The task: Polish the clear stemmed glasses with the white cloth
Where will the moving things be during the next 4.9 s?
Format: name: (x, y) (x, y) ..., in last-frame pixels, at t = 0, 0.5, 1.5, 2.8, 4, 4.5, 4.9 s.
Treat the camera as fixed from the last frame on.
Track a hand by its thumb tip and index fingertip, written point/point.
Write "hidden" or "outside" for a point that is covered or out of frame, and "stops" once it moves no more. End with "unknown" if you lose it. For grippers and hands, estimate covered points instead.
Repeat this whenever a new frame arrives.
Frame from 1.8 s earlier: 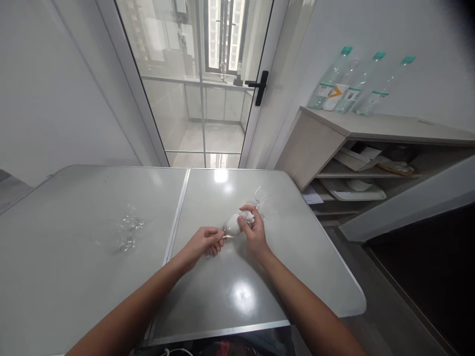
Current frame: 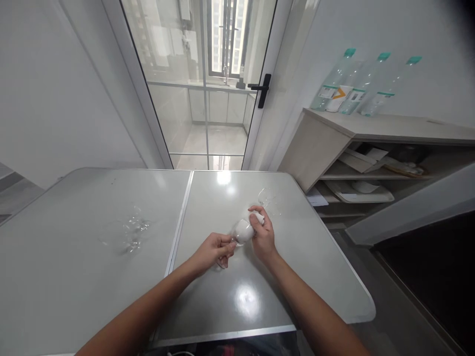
white cloth: (246, 226) (255, 218) (227, 229) (239, 218) (235, 223) (232, 224) (229, 232)
clear stemmed glass: (237, 235) (227, 236) (228, 243) (234, 235) (233, 236) (219, 229) (225, 238)
left hand: (237, 244)/(234, 254) (231, 237)/(234, 230) (229, 252)/(223, 242) (228, 244)/(228, 233) (225, 244)/(223, 240) (221, 233)/(216, 225) (223, 242)/(225, 223)
right hand: (250, 215)/(249, 213) (255, 226)/(267, 213) (228, 232)/(222, 233) (249, 213)/(243, 218) (239, 217)/(235, 226) (231, 231)/(222, 216) (230, 230)/(221, 225)

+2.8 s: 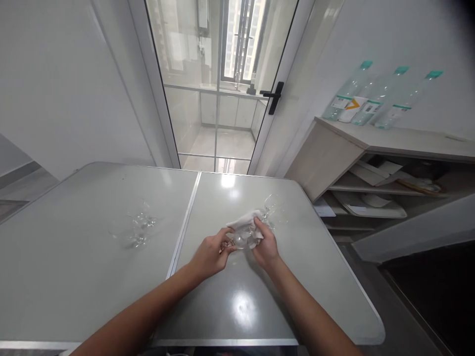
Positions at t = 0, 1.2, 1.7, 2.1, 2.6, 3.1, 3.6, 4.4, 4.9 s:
white cloth: (245, 222) (241, 226) (238, 227) (235, 235) (245, 238) (231, 240) (230, 246) (235, 263) (238, 232)
clear stemmed glass: (239, 238) (238, 239) (225, 231) (230, 240) (239, 233) (225, 224) (221, 229) (216, 241) (207, 236)
left hand: (233, 247)/(233, 236) (229, 247)/(228, 243) (227, 236)/(222, 227) (228, 245)/(231, 226) (231, 242)/(226, 233) (226, 229)/(222, 224) (229, 230)/(221, 224) (227, 246)/(220, 229) (218, 240)/(203, 226)
right hand: (255, 218)/(249, 222) (246, 221)/(240, 229) (237, 234)/(229, 218) (236, 233)/(227, 227) (249, 218)/(232, 224) (231, 233)/(225, 230) (223, 243)/(223, 238) (227, 258)/(221, 267) (238, 231)/(237, 222)

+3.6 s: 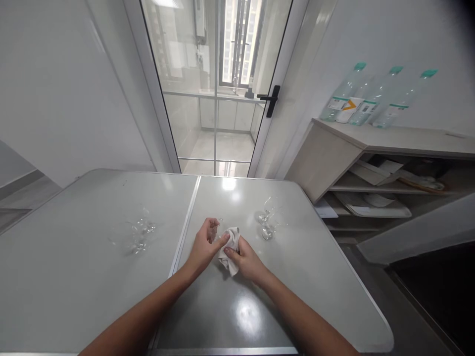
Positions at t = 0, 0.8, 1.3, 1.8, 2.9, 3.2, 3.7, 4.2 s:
white cloth: (230, 250) (235, 268) (238, 236) (229, 242) (220, 265) (218, 254) (226, 278) (221, 245)
clear stemmed glass: (220, 233) (216, 245) (207, 241) (210, 244) stops
left hand: (229, 234)/(221, 227) (226, 250)/(219, 233) (217, 244)/(202, 231) (224, 252)/(210, 235) (224, 253)/(220, 230) (227, 254)/(218, 230) (223, 261)/(219, 234) (227, 254)/(217, 232)
right hand: (223, 248)/(223, 242) (227, 263)/(221, 272) (238, 235)/(237, 225) (231, 235)/(225, 236) (222, 267)/(217, 264) (221, 254)/(218, 260) (224, 265)/(224, 271) (227, 250)/(222, 255)

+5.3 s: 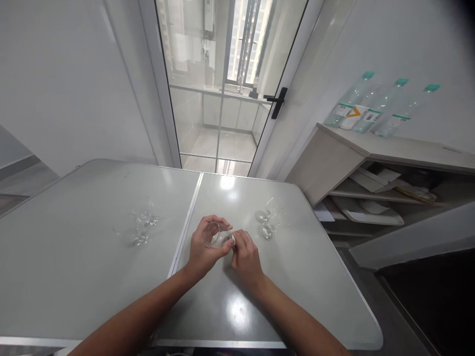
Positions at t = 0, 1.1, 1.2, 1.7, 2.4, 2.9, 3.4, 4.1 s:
white cloth: (225, 239) (240, 238) (242, 236) (224, 263) (231, 252) (243, 234) stops
clear stemmed glass: (218, 235) (230, 261) (229, 258) (218, 236) (233, 223) (252, 209) stops
left hand: (232, 240)/(221, 223) (236, 265)/(239, 259) (235, 262)/(236, 254) (229, 234)/(222, 221) (232, 233)/(221, 210) (231, 233)/(227, 217) (232, 234)/(229, 220) (233, 237)/(232, 228)
right hand: (234, 244)/(228, 246) (231, 241)/(234, 241) (238, 237)/(238, 237) (231, 267)/(218, 250) (234, 255)/(227, 235) (247, 240)/(246, 219) (249, 237)/(249, 217) (250, 237)/(250, 219)

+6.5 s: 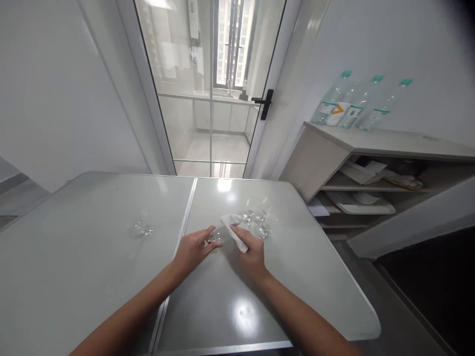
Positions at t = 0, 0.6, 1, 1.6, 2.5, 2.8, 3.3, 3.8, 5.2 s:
white cloth: (235, 232) (226, 248) (225, 250) (224, 247) (230, 247) (229, 250) (231, 244) stops
clear stemmed glass: (217, 236) (221, 251) (220, 252) (218, 252) (220, 251) (222, 255) (223, 247) (222, 252) (220, 250)
left hand: (220, 244)/(216, 230) (220, 259)/(213, 263) (214, 260)/(215, 256) (218, 258)/(220, 247) (219, 256)/(221, 244) (223, 258)/(211, 270) (215, 250)/(220, 238) (223, 259)/(219, 265) (220, 256)/(218, 253)
right hand: (232, 240)/(231, 226) (234, 251)/(226, 231) (234, 256)/(226, 228) (232, 250)/(224, 229) (236, 233)/(226, 225) (235, 245)/(223, 240) (240, 227)/(232, 222) (234, 247)/(223, 234) (231, 250)/(226, 235)

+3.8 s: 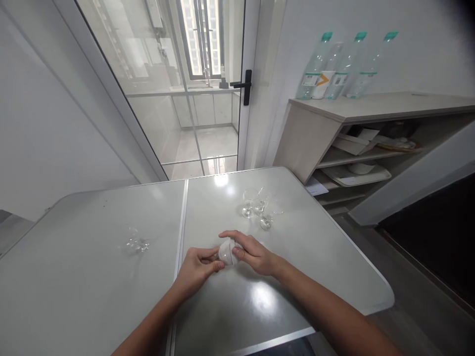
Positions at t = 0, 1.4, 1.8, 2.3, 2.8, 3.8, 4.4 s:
white cloth: (229, 250) (228, 248) (224, 246) (229, 256) (244, 225) (233, 255) (232, 245)
clear stemmed glass: (224, 253) (221, 252) (219, 250) (222, 264) (222, 246) (224, 252) (227, 255)
left hand: (225, 263)/(222, 268) (221, 260)/(220, 256) (219, 255)/(217, 254) (220, 259)/(210, 277) (218, 256)/(216, 242) (216, 256)/(216, 243) (215, 258)/(209, 266)
right hand: (233, 249)/(220, 237) (231, 252)/(224, 237) (229, 245)/(221, 238) (234, 261)/(222, 251) (252, 225)/(250, 211) (227, 246)/(223, 245) (230, 251)/(221, 245)

